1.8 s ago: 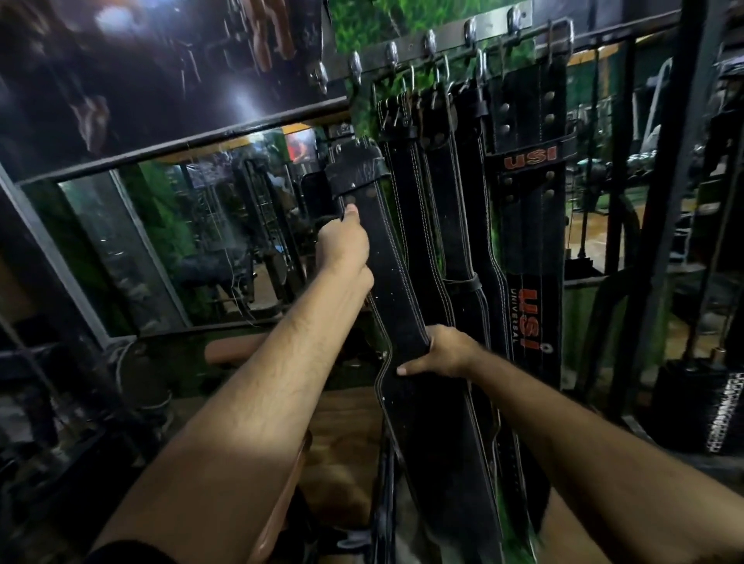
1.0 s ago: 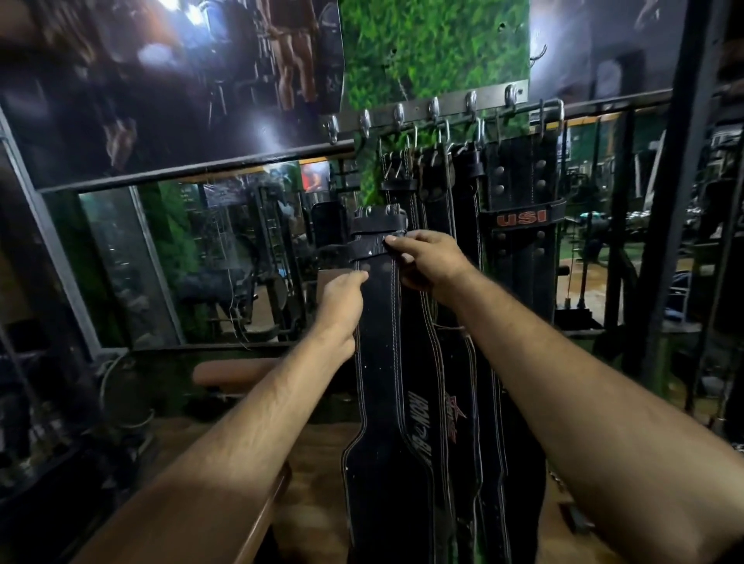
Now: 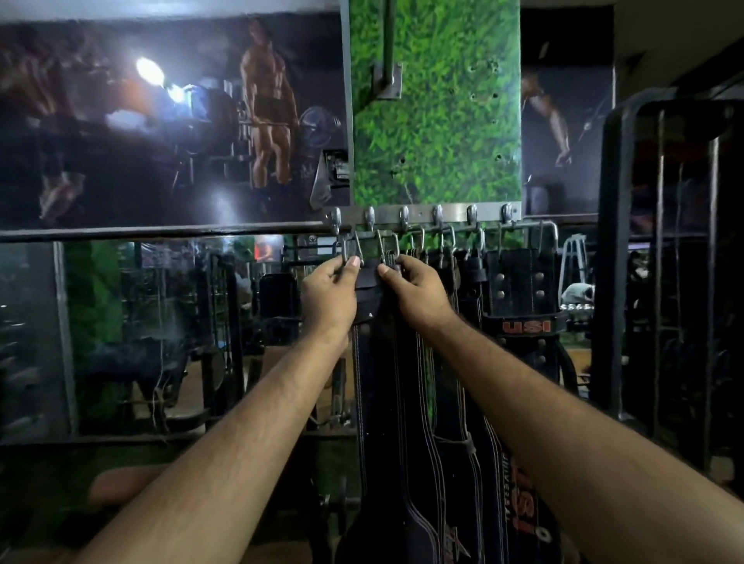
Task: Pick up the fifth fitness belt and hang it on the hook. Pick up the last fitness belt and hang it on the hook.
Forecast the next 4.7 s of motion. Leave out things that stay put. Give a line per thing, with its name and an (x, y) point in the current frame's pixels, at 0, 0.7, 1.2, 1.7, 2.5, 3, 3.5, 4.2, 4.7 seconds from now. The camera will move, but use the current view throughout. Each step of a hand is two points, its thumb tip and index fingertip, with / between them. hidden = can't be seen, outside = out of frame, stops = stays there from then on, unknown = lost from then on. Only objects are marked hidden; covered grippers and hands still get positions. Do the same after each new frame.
black leather weightlifting belt: (384, 465) (361, 420) (382, 466) (381, 513) (380, 547) stops
left hand: (356, 257)/(361, 263) (354, 251)/(355, 266) (375, 329)/(369, 327) (375, 462)/(369, 464) outside outside outside outside outside
right hand: (379, 270)/(387, 284) (367, 256)/(381, 262) (375, 351)/(395, 366) (377, 477)/(383, 481) outside outside outside outside outside

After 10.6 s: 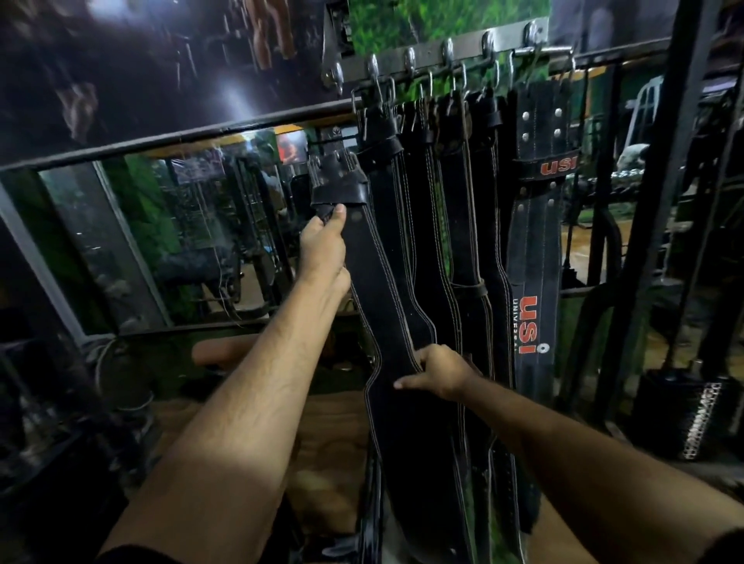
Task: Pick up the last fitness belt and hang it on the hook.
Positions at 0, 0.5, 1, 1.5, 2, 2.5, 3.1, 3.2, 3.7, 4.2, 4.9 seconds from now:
black leather weightlifting belt: (415, 424) (416, 424) (389, 459) (394, 474) (415, 439) (389, 412) (340, 344) (343, 334) (371, 314) (354, 315) (367, 358)
left hand: (346, 209)/(347, 214) (319, 224)/(321, 231) (348, 261)/(355, 259) (347, 284)/(349, 272) (336, 224)/(350, 239) (358, 217)/(367, 221) (320, 138)/(332, 157) (315, 117)/(327, 140) (328, 107)/(334, 124) (337, 157)/(341, 159) (363, 333)/(360, 328)
right hand: (395, 389)/(409, 383) (390, 390)/(397, 375) (394, 272)/(387, 285) (376, 270)/(378, 272) (350, 260)/(355, 256) (367, 230)/(383, 223) (340, 139)/(353, 165) (331, 116)/(347, 145) (335, 101)/(358, 116) (349, 179)/(358, 163) (376, 337)/(381, 330)

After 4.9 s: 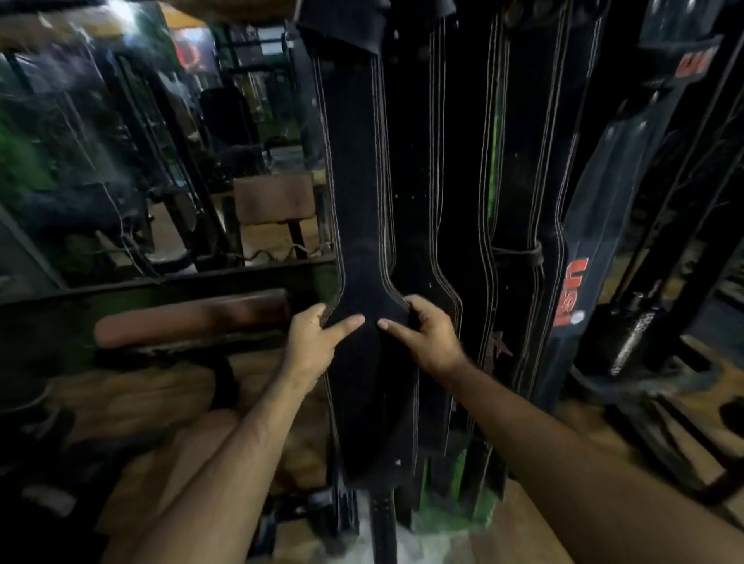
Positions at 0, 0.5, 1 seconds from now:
black leather weightlifting belt: (372, 355) (389, 351) (387, 360)
left hand: (363, 319)/(355, 311) (399, 440)/(388, 431) (389, 505)/(376, 510)
right hand: (383, 325)/(388, 313) (410, 430)/(419, 411) (427, 500)/(447, 499)

